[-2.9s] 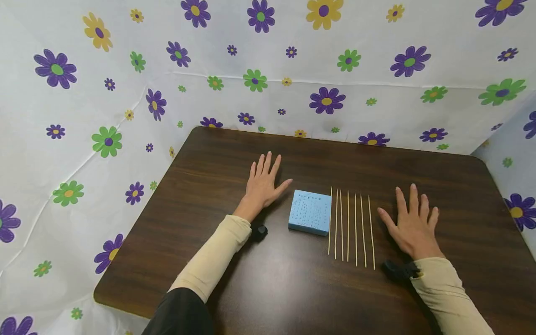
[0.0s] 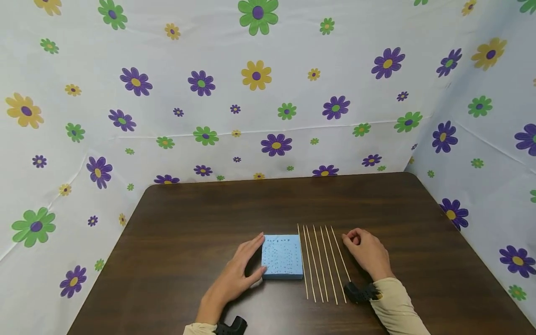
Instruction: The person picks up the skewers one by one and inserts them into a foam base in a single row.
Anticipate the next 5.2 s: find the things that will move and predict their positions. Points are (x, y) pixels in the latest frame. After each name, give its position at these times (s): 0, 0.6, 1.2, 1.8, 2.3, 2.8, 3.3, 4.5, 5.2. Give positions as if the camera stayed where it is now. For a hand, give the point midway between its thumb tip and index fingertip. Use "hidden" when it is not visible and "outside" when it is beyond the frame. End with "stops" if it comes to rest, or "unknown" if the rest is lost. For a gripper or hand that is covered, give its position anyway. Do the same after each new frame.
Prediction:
wooden skewer: (343, 262) (342, 262) (343, 262) (348, 262) (348, 265) (346, 267) (344, 263) (344, 261) (331, 256)
right hand: (345, 241) (338, 245) (339, 245) (345, 248) (346, 250) (345, 252) (342, 244) (339, 242) (325, 231)

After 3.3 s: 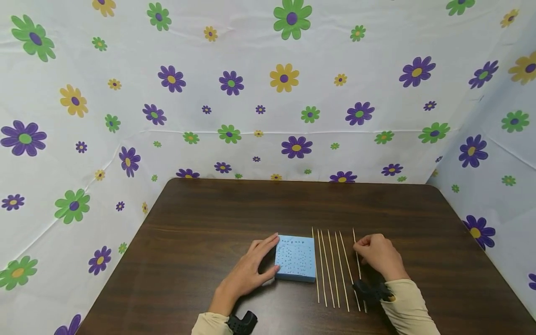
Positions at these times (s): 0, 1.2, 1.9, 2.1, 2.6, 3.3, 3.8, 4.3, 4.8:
wooden skewer: (359, 270) (359, 268) (347, 261) (339, 260) (320, 211) (301, 207) (295, 212) (290, 215) (287, 216)
right hand: (358, 250) (356, 248) (342, 236) (334, 234) (312, 229) (294, 226) (288, 229) (286, 232) (284, 233)

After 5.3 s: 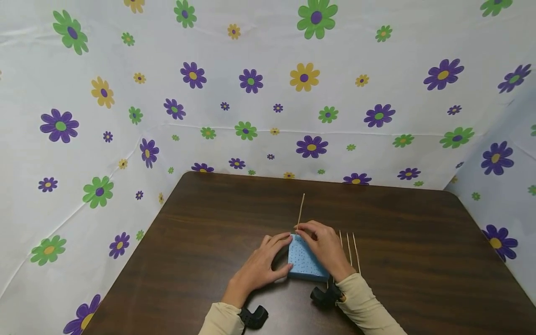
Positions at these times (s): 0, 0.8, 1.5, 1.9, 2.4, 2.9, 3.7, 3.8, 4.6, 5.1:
wooden skewer: (358, 263) (358, 263) (358, 263) (358, 263) (358, 263) (374, 275) stops
right hand: (297, 232) (310, 227) (351, 230) (364, 236) (362, 244) (361, 250) stops

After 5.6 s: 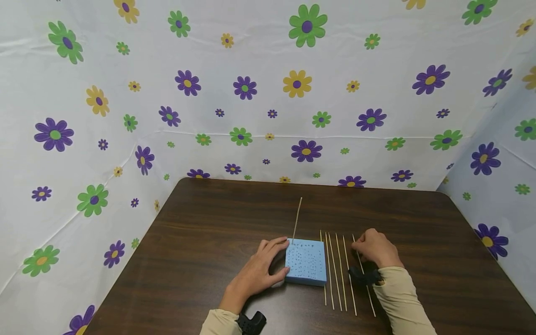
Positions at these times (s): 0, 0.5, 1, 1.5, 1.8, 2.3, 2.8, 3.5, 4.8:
wooden skewer: (363, 274) (360, 265) (341, 258) (317, 250) (317, 230) (312, 206) (309, 209) (303, 214) (300, 218)
right hand: (359, 253) (352, 240) (333, 232) (319, 232) (317, 229) (308, 226) (303, 231) (298, 234) (296, 239)

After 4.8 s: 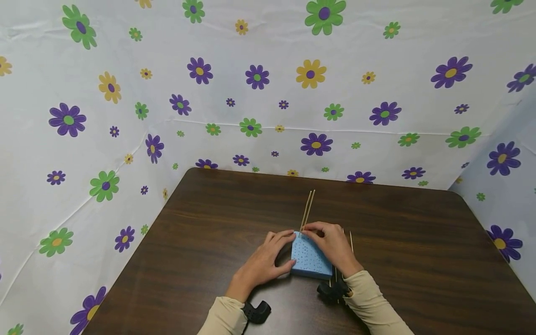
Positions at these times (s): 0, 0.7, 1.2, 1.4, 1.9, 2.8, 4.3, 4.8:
wooden skewer: (353, 246) (353, 246) (353, 246) (353, 246) (353, 246) (363, 276) (370, 279) (367, 270)
right hand: (304, 233) (316, 235) (341, 231) (351, 232) (360, 239) (357, 246) (360, 250) (355, 243)

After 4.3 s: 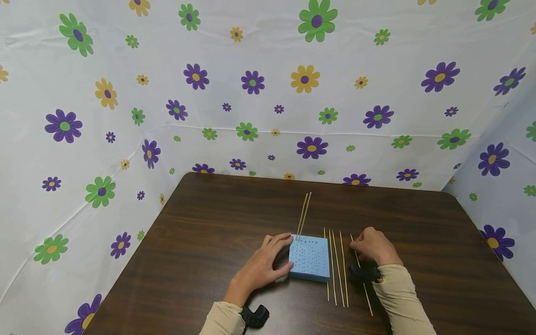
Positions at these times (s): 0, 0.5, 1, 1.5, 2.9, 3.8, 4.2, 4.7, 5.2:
wooden skewer: (361, 274) (360, 266) (347, 255) (328, 248) (319, 209) (312, 212) (309, 215) stops
right hand: (357, 251) (351, 245) (341, 230) (325, 223) (311, 231) (306, 233) (304, 235) (305, 235) (311, 234)

